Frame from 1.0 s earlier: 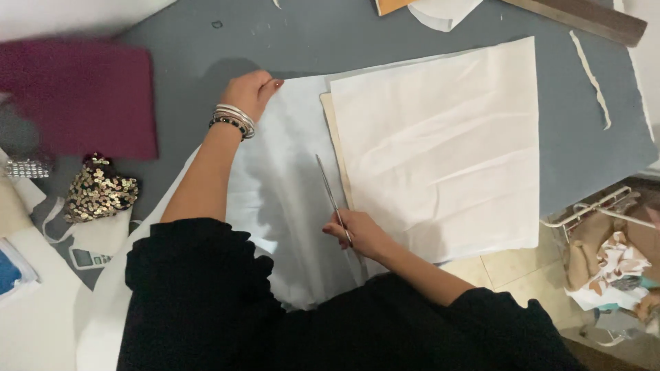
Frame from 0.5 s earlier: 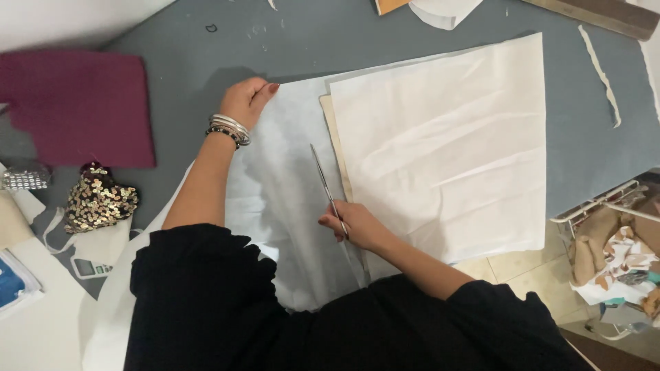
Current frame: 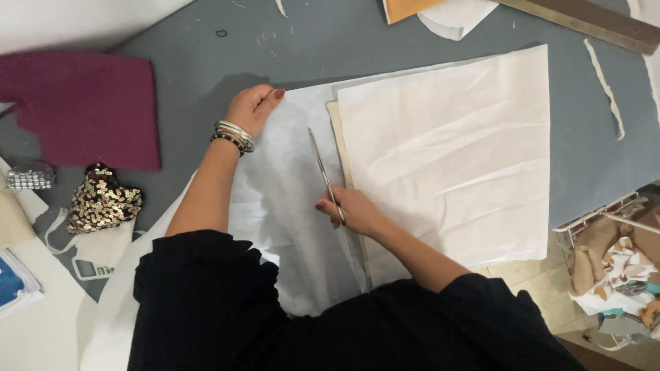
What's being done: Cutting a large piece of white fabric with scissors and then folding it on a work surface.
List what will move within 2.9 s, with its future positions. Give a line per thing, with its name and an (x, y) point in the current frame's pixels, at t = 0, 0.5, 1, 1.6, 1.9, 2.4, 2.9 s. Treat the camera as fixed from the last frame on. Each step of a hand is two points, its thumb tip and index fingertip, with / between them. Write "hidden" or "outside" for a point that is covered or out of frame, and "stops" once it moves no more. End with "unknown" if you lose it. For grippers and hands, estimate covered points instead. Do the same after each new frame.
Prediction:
metal scissors: (327, 180) (321, 154) (315, 137) (307, 90) (300, 70) stops
large sheer white fabric: (271, 218) (271, 219) (271, 220) (154, 281) outside outside outside
left hand: (280, 93)/(277, 106) (279, 93)/(276, 107) (279, 95)/(277, 109) (267, 187)/(266, 186) outside outside outside
right hand: (315, 202)/(328, 210) (307, 176)/(318, 189) (301, 152)/(313, 170) (320, 133)/(323, 109) outside/(264, 306) outside outside

